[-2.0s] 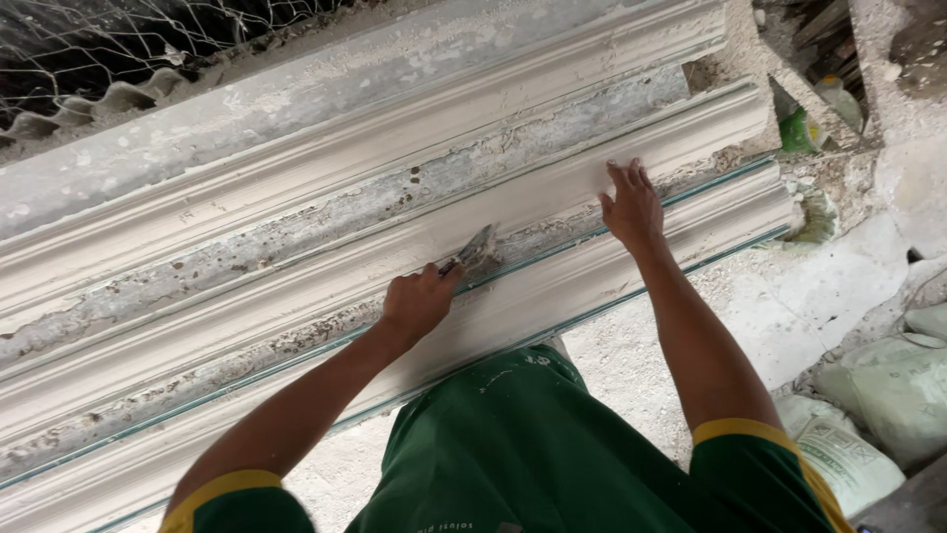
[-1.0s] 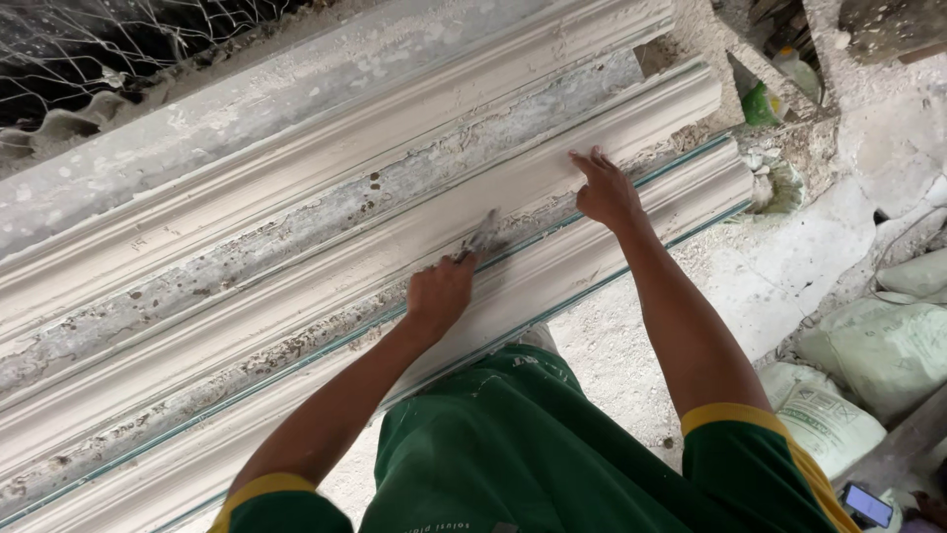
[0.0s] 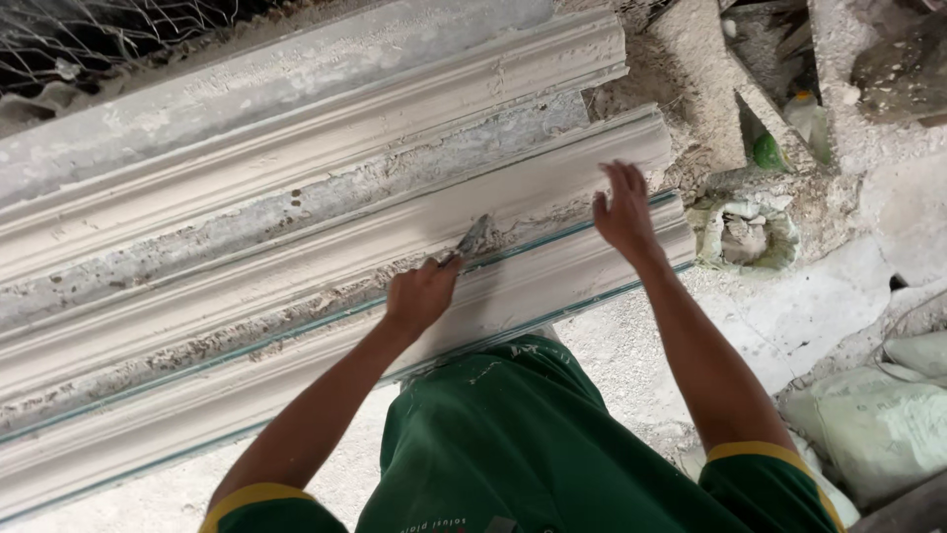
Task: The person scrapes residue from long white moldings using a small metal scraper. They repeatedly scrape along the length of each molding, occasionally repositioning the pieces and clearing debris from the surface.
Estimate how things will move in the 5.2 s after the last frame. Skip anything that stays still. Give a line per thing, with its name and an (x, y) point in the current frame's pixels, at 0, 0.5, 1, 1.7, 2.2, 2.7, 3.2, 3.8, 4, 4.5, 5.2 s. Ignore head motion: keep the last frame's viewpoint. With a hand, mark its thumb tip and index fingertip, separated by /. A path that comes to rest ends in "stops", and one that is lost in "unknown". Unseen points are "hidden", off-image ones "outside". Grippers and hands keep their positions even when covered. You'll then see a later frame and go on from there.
small metal scraper: (466, 243) (445, 247) (512, 228) (543, 217) (576, 206) (573, 204) (626, 191) (657, 181) (604, 190) (347, 344) outside
left hand: (442, 274)/(451, 260) (450, 274)/(455, 259) (490, 259)/(497, 247) (539, 248)/(541, 236) (555, 232)/(561, 220) (579, 230)/(583, 215) (604, 223)/(604, 214) (645, 209)/(649, 197) (591, 223)/(601, 208) (375, 367)/(341, 366) outside
right hand: (601, 194)/(601, 161) (641, 176)/(665, 140) (658, 178)/(667, 143) (670, 193)/(668, 140) (672, 194)/(673, 144) (670, 198)/(667, 154) (672, 188)/(672, 143) (706, 194)/(721, 167) (694, 185)/(700, 163) (464, 248)/(458, 240) (177, 486)/(183, 481)

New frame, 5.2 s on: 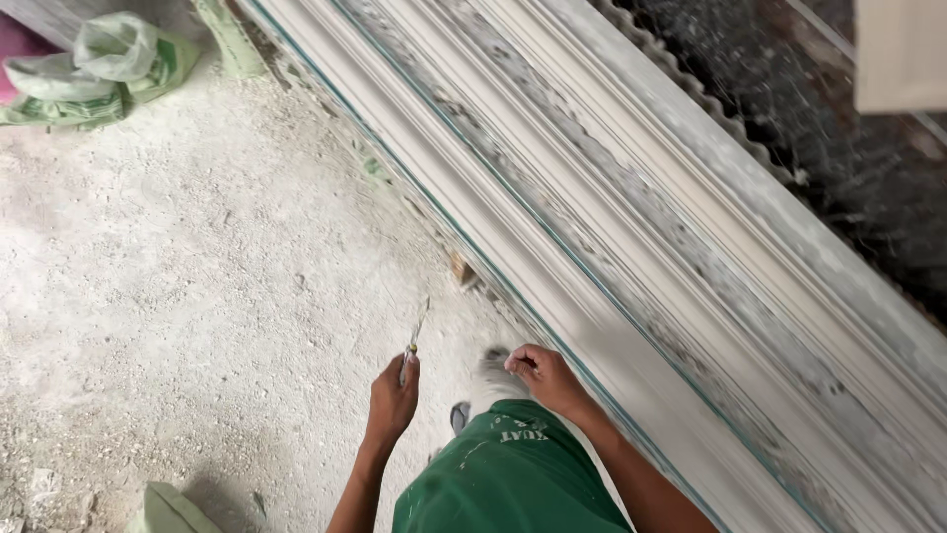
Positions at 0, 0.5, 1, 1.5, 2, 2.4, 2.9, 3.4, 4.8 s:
small metal scraper: (413, 342) (328, 173) outside outside outside stops
left hand: (416, 356)/(415, 359) (321, 193)/(333, 204) outside outside outside outside stops
right hand: (511, 367)/(512, 368) (409, 166)/(409, 182) (415, 9)/(417, 10) outside outside outside outside outside outside

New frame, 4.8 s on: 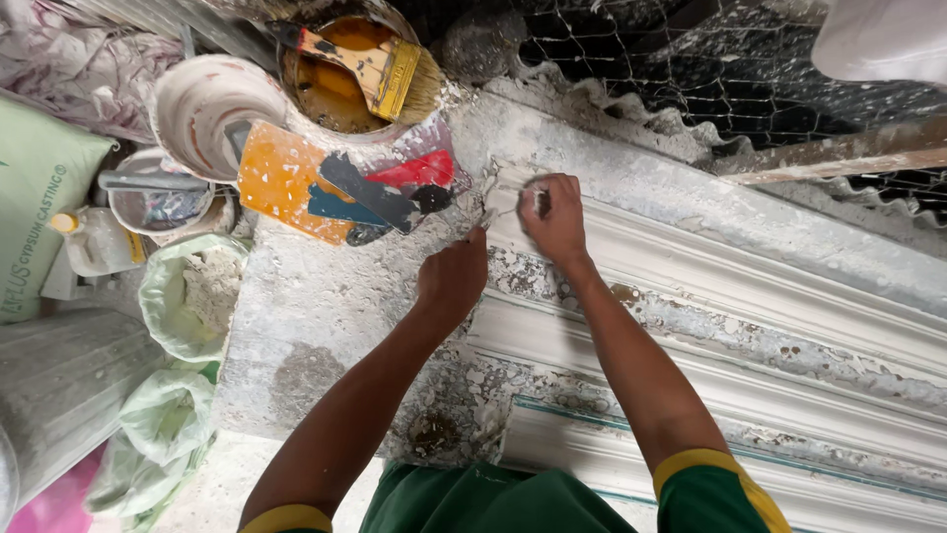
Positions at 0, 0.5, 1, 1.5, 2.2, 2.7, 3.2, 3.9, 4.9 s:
small metal scraper: (485, 216) (481, 195) (488, 187) (496, 161) (507, 124) (513, 126) (501, 139) (631, 234) (588, 212)
left hand: (473, 256)/(470, 244) (464, 228)/(463, 222) (474, 213)/(467, 203) (474, 202)/(473, 192) (497, 178)/(493, 126) (519, 126)/(528, 132) (490, 165)/(482, 120) (590, 243)/(586, 224) (535, 217)/(534, 216)
right hand: (525, 194)/(529, 189) (524, 191)/(527, 187) (523, 205)/(526, 208) (521, 214)/(522, 215) (517, 218)/(520, 218) (518, 216)/(520, 217) (538, 223)/(538, 196) (642, 252)/(632, 227) (593, 225)/(571, 198)

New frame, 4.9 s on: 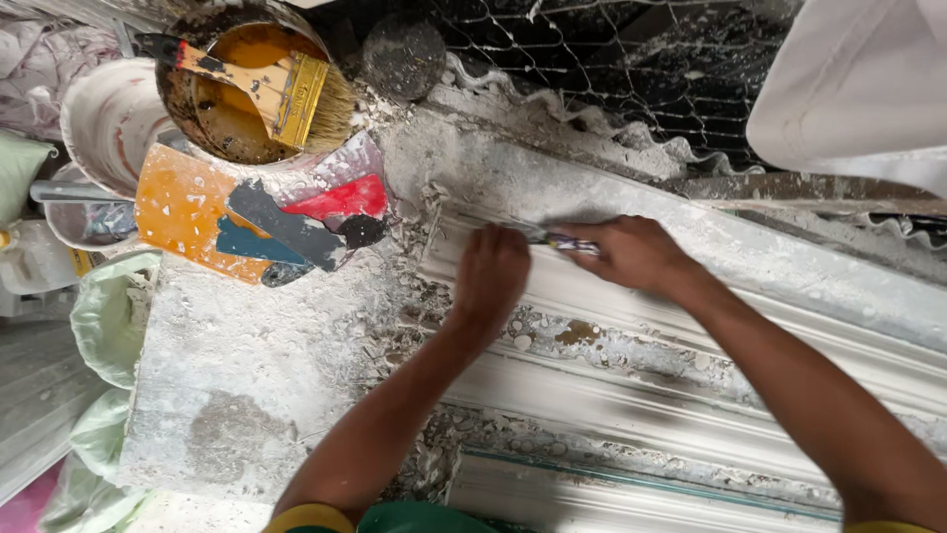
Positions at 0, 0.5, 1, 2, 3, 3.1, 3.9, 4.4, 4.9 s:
small metal scraper: (547, 238) (494, 220) (509, 215) (512, 228) (518, 236) (506, 231) (556, 238) (661, 262) (813, 309)
left hand: (494, 240)/(493, 239) (465, 233)/(463, 231) (445, 218)/(453, 202) (457, 232)/(455, 232) (472, 231)/(504, 221) (449, 218)/(491, 216) (519, 222)/(553, 236) (648, 253)/(653, 250) (796, 302)/(778, 298)
right hand: (553, 253)/(530, 222) (522, 243)/(505, 214) (528, 236)/(519, 205) (521, 243)/(509, 217) (689, 374)/(714, 353) (688, 378)/(708, 355) (669, 366)/(693, 343) (649, 363)/(672, 336) (858, 418)/(878, 403)

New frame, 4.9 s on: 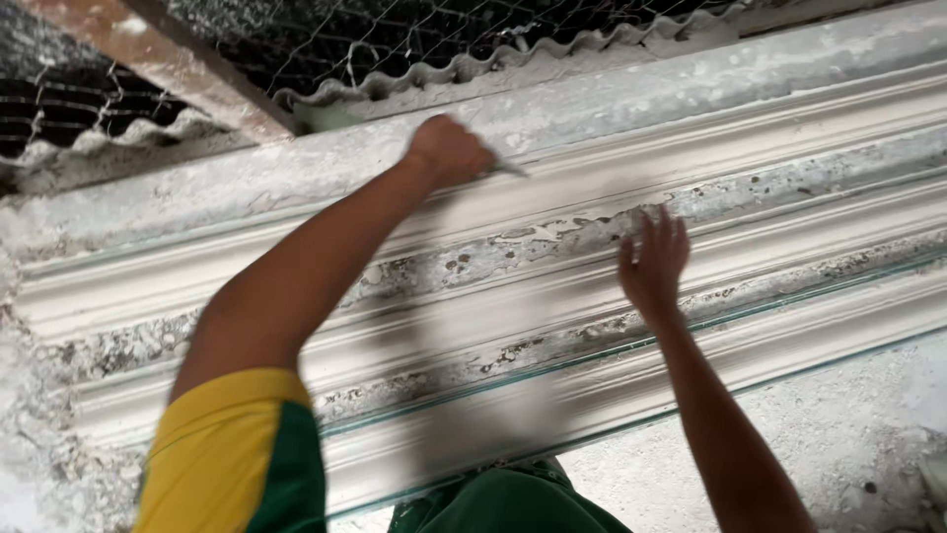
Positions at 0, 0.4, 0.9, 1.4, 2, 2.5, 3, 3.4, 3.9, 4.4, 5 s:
small metal scraper: (500, 164) (521, 160) (806, 92) (856, 84) (939, 81) outside outside (903, 269) (784, 473) (617, 479) (315, 410)
left hand: (477, 168)/(469, 173) (493, 168)/(501, 167) (789, 98)/(776, 93) (835, 91)/(820, 91) (913, 79)/(918, 72) outside outside (929, 286)/(894, 274) (809, 481)/(774, 482) (648, 480)/(614, 485) (355, 413)/(298, 417)
right hand: (628, 235)/(639, 210) (707, 245)/(720, 219) (877, 204)/(887, 176) outside outside outside outside outside (836, 319)/(804, 319) (661, 355)/(635, 345) (436, 242)/(419, 206)

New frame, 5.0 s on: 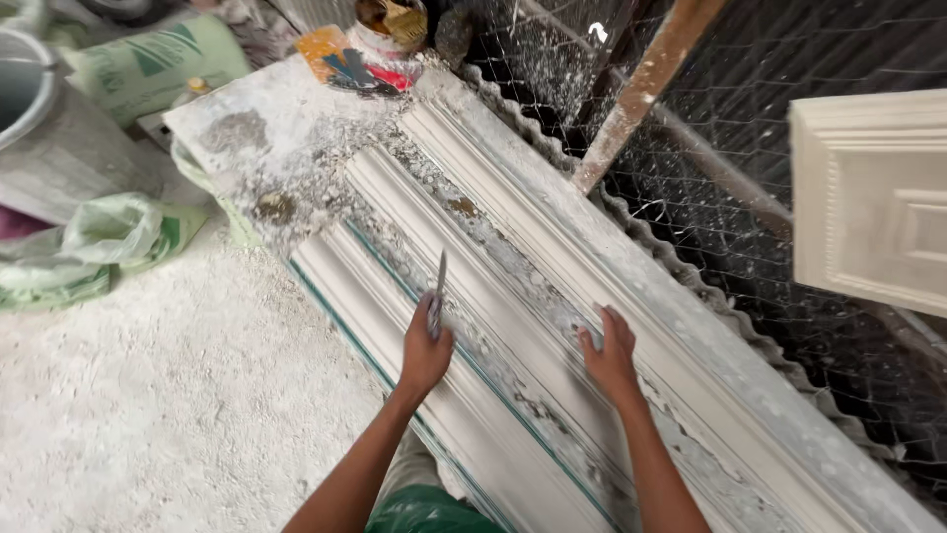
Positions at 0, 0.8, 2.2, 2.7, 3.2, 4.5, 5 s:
small metal scraper: (438, 296) (446, 173) (412, 145) (416, 176) (424, 159) (473, 218) (483, 226)
left hand: (446, 326)/(428, 288) (462, 193)/(438, 169) (430, 158)/(419, 148) (390, 190)/(406, 173) (398, 156)/(414, 162) (441, 210)/(459, 216) (453, 223)/(470, 228)
right hand: (582, 329)/(597, 305) (575, 317)/(604, 300) (563, 294)/(595, 277) (524, 350)/(571, 353) (509, 361)/(572, 372) (501, 354)/(565, 368) (497, 353)/(560, 370)

